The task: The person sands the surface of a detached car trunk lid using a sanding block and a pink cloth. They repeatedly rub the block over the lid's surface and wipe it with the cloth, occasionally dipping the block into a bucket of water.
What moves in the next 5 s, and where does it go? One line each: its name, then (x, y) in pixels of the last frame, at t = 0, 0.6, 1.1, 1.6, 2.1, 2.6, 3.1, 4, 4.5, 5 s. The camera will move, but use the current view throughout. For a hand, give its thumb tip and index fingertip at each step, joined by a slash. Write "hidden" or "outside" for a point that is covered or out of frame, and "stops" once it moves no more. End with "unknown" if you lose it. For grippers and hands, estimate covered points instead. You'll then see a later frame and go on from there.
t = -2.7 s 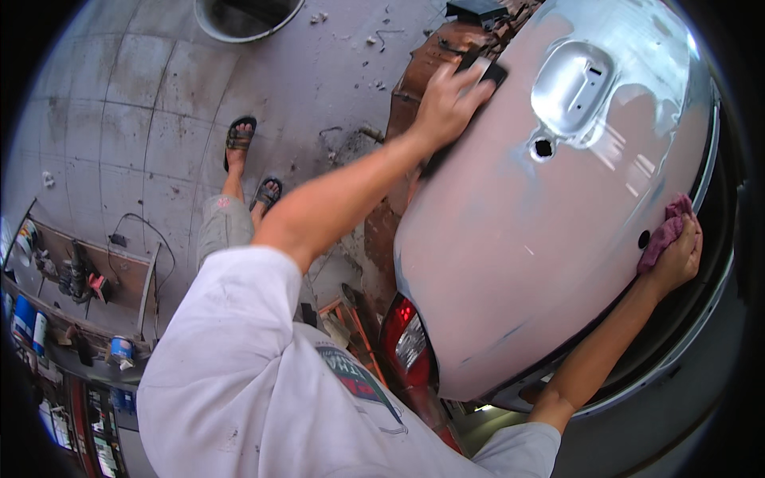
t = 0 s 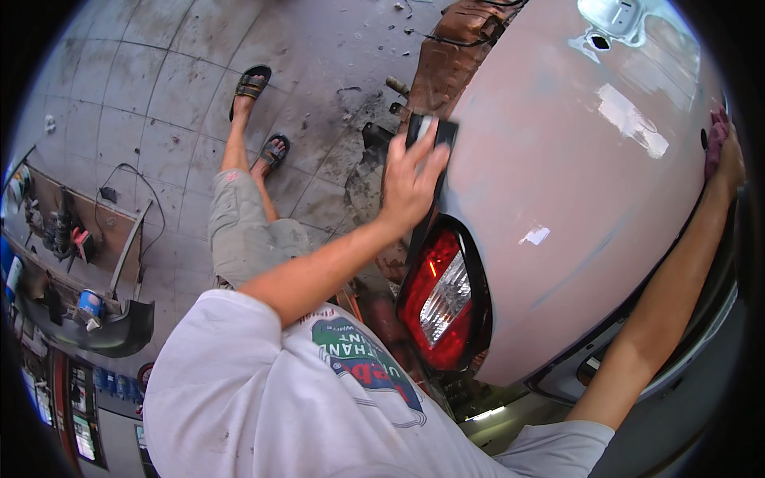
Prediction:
black sanding block: (427, 173) (423, 188) (427, 150) (460, 102) (494, 58) (522, 9) outside outside outside outside
pink cloth: hidden hidden (717, 144) (710, 171) (707, 196) stops
left hand: (443, 149)/(433, 122) (442, 163)/(431, 135) (447, 131)/(438, 103) (479, 113)/(483, 74) (510, 69)/(512, 37) (532, 21)/(537, 0) outside outside outside outside

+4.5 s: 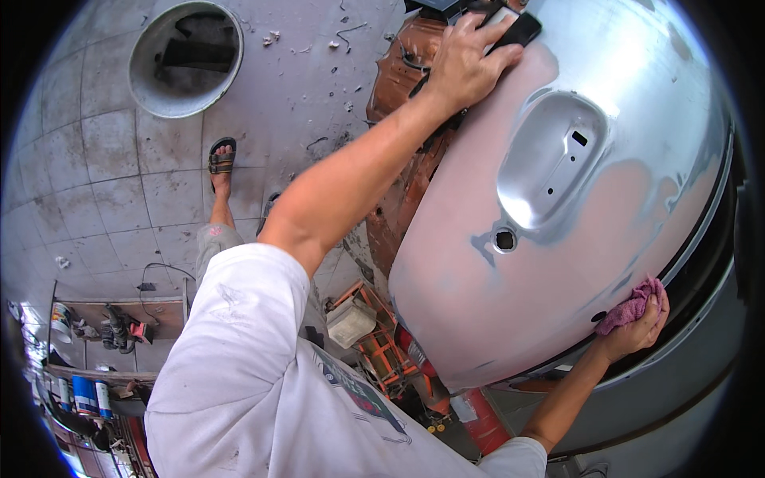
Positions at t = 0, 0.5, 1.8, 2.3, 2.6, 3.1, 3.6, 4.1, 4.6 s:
black sanding block: (496, 45) (488, 62) (385, 276) (373, 283) (418, 134) (277, 99) (211, 232) (189, 313) (186, 318)
pink cloth: (629, 306) (625, 306) (651, 260) (642, 262) (626, 275) (627, 258) (558, 301) (438, 378) (353, 329)
left hand: (508, 76)/(509, 45) (492, 93)/(506, 58) (392, 288)/(388, 261) (374, 262)/(385, 247) (439, 99)/(445, 99) (277, 45)/(305, 66) (166, 297)/(159, 292) (198, 303)/(186, 289) (195, 309)/(183, 302)
right hand: (654, 302)/(655, 285) (651, 301)/(652, 284) (678, 256)/(679, 242) (670, 263)/(673, 248) (650, 270)/(652, 258) (647, 252)/(651, 245) (518, 308)/(527, 298) (436, 373)/(444, 382) (364, 320)/(359, 324)

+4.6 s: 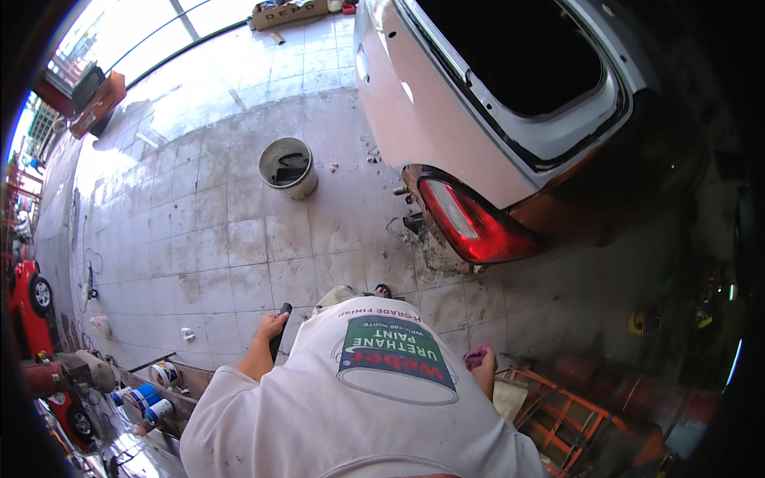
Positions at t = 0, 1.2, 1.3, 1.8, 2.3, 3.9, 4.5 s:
black sanding block: (280, 330) (288, 342) (284, 331) (291, 336) (235, 284) (232, 202) (291, 61)
pink cloth: (476, 357) (456, 97) (458, 80) (430, 27) (451, 33) (448, 30) (301, 55)
left hand: (287, 311)/(281, 320) (284, 320)/(286, 333) (280, 312)/(282, 324) (287, 319)/(292, 335) (232, 262)/(238, 276) (237, 186)/(236, 205) (291, 46)/(310, 55)
right hand: (485, 340)/(481, 347) (452, 107)/(457, 79) (447, 88)/(452, 66) (421, 36)/(433, 22) (450, 38)/(452, 35) (438, 26)/(450, 25) (298, 28)/(317, 15)

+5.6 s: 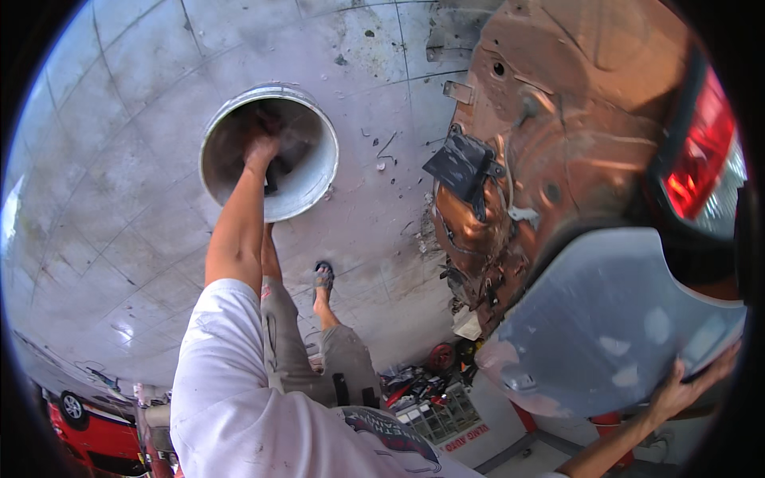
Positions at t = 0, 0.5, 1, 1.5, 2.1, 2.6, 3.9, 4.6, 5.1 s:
black sanding block: (269, 170) (325, 334) (563, 341) hidden (674, 290) (656, 314) (267, 373) (141, 371) hidden
pink cloth: (268, 124) (382, 305) hidden (678, 379) (688, 370) (686, 368) (701, 290) (686, 261) (665, 330)
left hand: (276, 122)/(263, 114) (376, 316)/(350, 254) (638, 342)/(622, 280) unknown

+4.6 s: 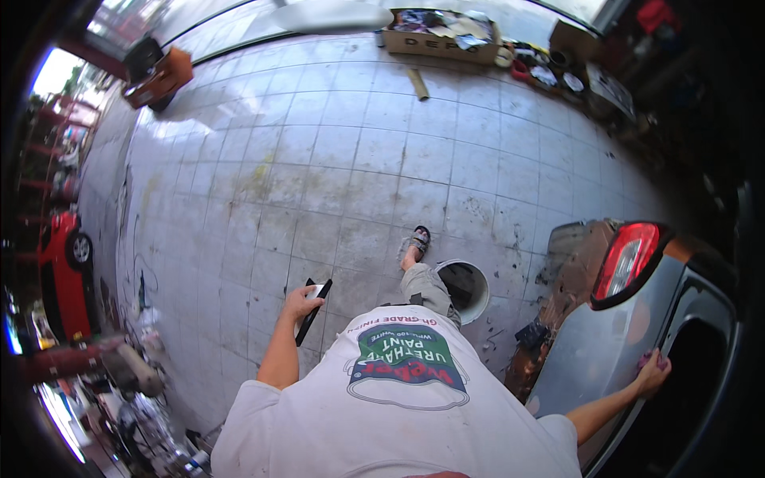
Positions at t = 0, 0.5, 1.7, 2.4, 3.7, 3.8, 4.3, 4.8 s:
black sanding block: (312, 311) (348, 146) (617, 296) (610, 382) (554, 456) (569, 438) (572, 421) (575, 422)
pink cloth: (651, 361) (634, 387) (609, 244) (628, 311) (683, 331) stops
left hand: (324, 303)/(314, 288) (368, 142)/(368, 132) (653, 262)/(653, 294) (636, 316)/(626, 333) (683, 329)/(682, 344) stops
right hand: (658, 350)/(666, 359) (641, 379)/(648, 385) (631, 271)/(619, 297) (619, 380)/(606, 390) (567, 459)/(550, 468) (580, 441)/(564, 455) (578, 429)/(569, 437) (582, 432)/(569, 444)

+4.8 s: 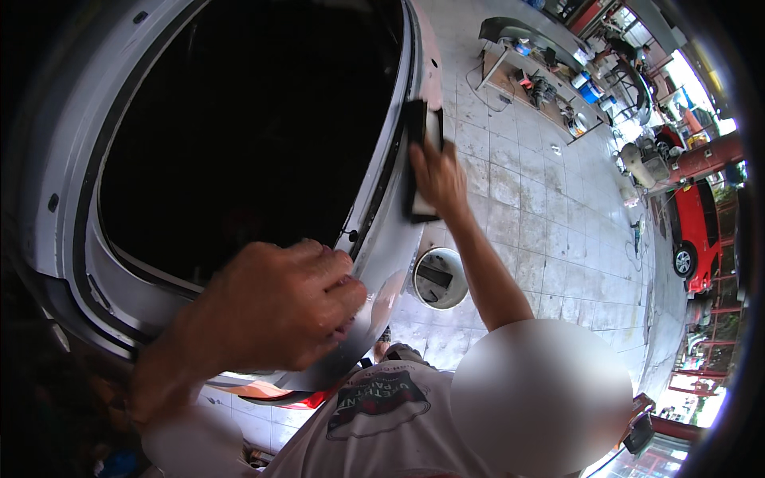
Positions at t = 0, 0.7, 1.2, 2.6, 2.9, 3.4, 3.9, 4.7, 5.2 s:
black sanding block: (424, 161) (458, 124) (412, 266) (400, 284) (402, 299) (406, 329) (421, 282) (373, 323) (380, 315)
pink cloth: (343, 325) (346, 324) (386, 292) (306, 321) (261, 367) (290, 391) (278, 361) (254, 349) (248, 360)
left hand: (338, 325)/(343, 300) (331, 324)/(346, 303) (377, 291)/(381, 283) (306, 329)/(314, 323) (251, 356)/(247, 355) (269, 365)/(268, 365) (258, 343)/(266, 348) (243, 340)/(259, 341) (245, 354)/(253, 353)
right hand: (420, 142)/(424, 126) (446, 104)/(451, 109) (396, 271)/(410, 242) (394, 271)/(420, 252) (401, 280)/(416, 271) (419, 279)/(428, 265) (418, 269)/(423, 256) (368, 315)/(384, 292) (381, 303)/(391, 282)

